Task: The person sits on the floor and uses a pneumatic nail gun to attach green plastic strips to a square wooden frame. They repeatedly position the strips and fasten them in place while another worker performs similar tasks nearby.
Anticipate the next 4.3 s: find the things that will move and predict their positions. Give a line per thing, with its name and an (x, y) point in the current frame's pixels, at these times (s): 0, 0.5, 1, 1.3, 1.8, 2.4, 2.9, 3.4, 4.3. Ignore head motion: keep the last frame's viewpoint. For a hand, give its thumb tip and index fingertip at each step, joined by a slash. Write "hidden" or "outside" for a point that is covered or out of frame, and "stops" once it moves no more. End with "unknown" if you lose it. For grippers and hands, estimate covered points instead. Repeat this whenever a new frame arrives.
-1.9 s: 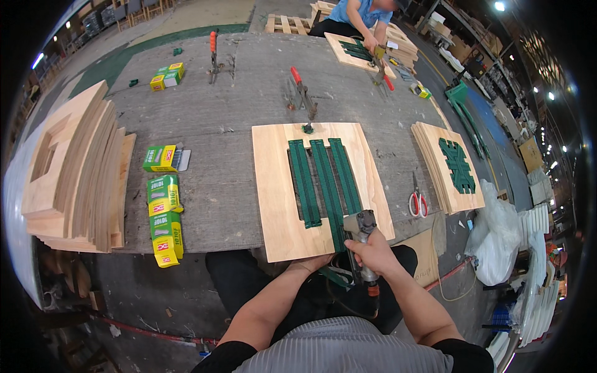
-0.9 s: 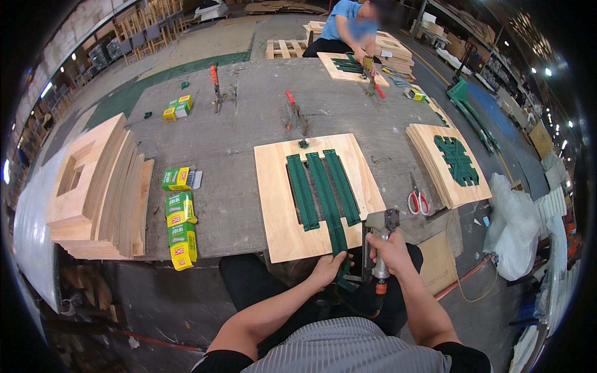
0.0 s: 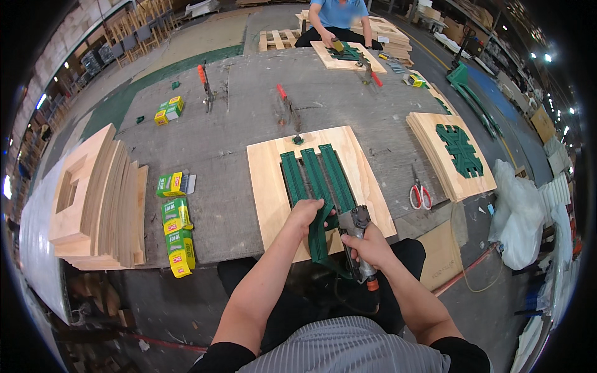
pneumatic nail gun: (358, 241) (346, 239) (341, 243) (362, 242) (397, 198) (401, 192) stops
red and white scissors: (419, 191) (419, 191) (419, 191) (419, 191) (419, 191) (414, 191) (403, 201) (362, 224) (353, 226)
long green webbing strip: (318, 238) (319, 238) (318, 238) (314, 236) (331, 227) (329, 229) (313, 240) stops
left hand: (322, 199)/(329, 205) (323, 199)/(331, 206) (323, 200)/(330, 206) (320, 200)/(326, 208) (330, 238)/(329, 228) (328, 236)/(324, 230) (316, 202)/(321, 208) (319, 200)/(322, 210) (314, 206)/(317, 213)
right hand: (343, 238)/(349, 233) (339, 239)/(345, 235) (331, 242)/(336, 229) (346, 234)/(348, 230) (377, 176)/(376, 181) (414, 199)/(423, 188) (399, 207)/(398, 187) (365, 235)/(364, 218) (356, 234)/(353, 219)

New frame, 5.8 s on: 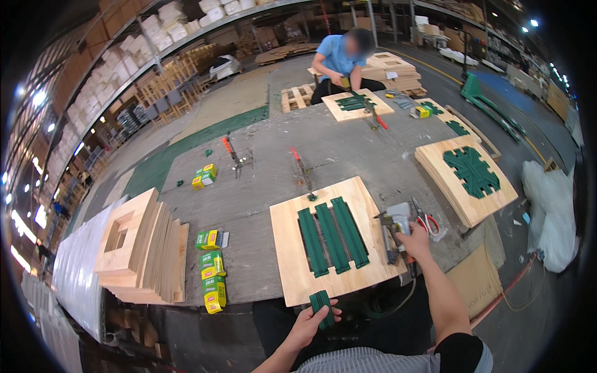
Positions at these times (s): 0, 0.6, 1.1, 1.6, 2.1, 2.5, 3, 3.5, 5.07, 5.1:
square wooden frame with green strips: (332, 238) (332, 238) (332, 238) (332, 238) (332, 241) (333, 241) (307, 252) (326, 240) (330, 238) (329, 235)
pneumatic nail gun: (396, 231) (409, 211) (411, 210) (413, 209) stops
long green webbing strip: (322, 310) (307, 271) (317, 262) (319, 266) (315, 276) (328, 302) (336, 323) (304, 322) (301, 284) (300, 282)
red-handled toggle clamp: (302, 170) (302, 170) (311, 166) (303, 156) (292, 163) stops
left hand: (325, 306)/(335, 303) (296, 233)/(292, 223) (310, 243)/(307, 226) (309, 244)/(305, 228) (300, 235)/(297, 224) (335, 299)/(340, 296) (313, 296)/(316, 288) (278, 285)/(298, 279) (298, 249)/(298, 234) (301, 248)/(301, 233)
right hand: (398, 233)/(405, 224) (410, 187)/(414, 181) (297, 144)/(302, 140) (293, 127)/(294, 131) (391, 240)/(395, 233) (391, 256)/(400, 247) (367, 263)/(359, 259) (390, 243)/(376, 239) (301, 162)/(303, 151) (298, 152)/(300, 140)

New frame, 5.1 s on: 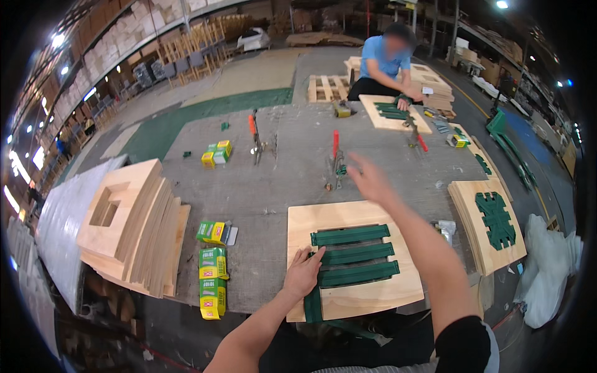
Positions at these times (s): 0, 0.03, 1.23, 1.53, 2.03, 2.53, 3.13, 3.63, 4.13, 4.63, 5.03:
long green webbing strip: (312, 300) (312, 298) (312, 300) (310, 299) (335, 309) (349, 312) (344, 305) (337, 281) (333, 277) (337, 272) (339, 274)
left hand: (317, 261)/(320, 245) (319, 261)/(323, 244) (318, 261)/(320, 248) (316, 256)/(318, 243) (345, 264)/(346, 252) (339, 288)/(341, 278) (338, 264)/(334, 257) (341, 272)/(337, 265) (335, 260)/(332, 258) (332, 243)/(329, 244) (333, 247)/(329, 238)
right hand: (346, 168)/(348, 155) (343, 155)/(346, 140) (394, 281)/(393, 271) (386, 282)/(393, 269) (384, 281)/(387, 266) (353, 326)/(352, 328) (352, 335)/(352, 333) (342, 281)/(336, 283) (349, 258)/(333, 269) (346, 280)/(340, 283) (343, 292)/(341, 289)

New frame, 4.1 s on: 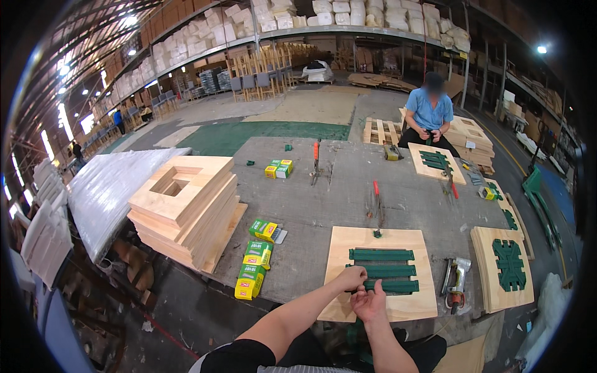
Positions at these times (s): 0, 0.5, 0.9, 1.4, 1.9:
left hand: (369, 277)/(366, 277) (370, 262)/(367, 263) (370, 267)/(368, 259) (367, 261)/(364, 256) (370, 252)/(366, 250)
right hand: (381, 277)/(365, 282) (374, 294)/(368, 297) (369, 305)/(366, 304) (366, 280)/(365, 276) (384, 247)/(374, 253)

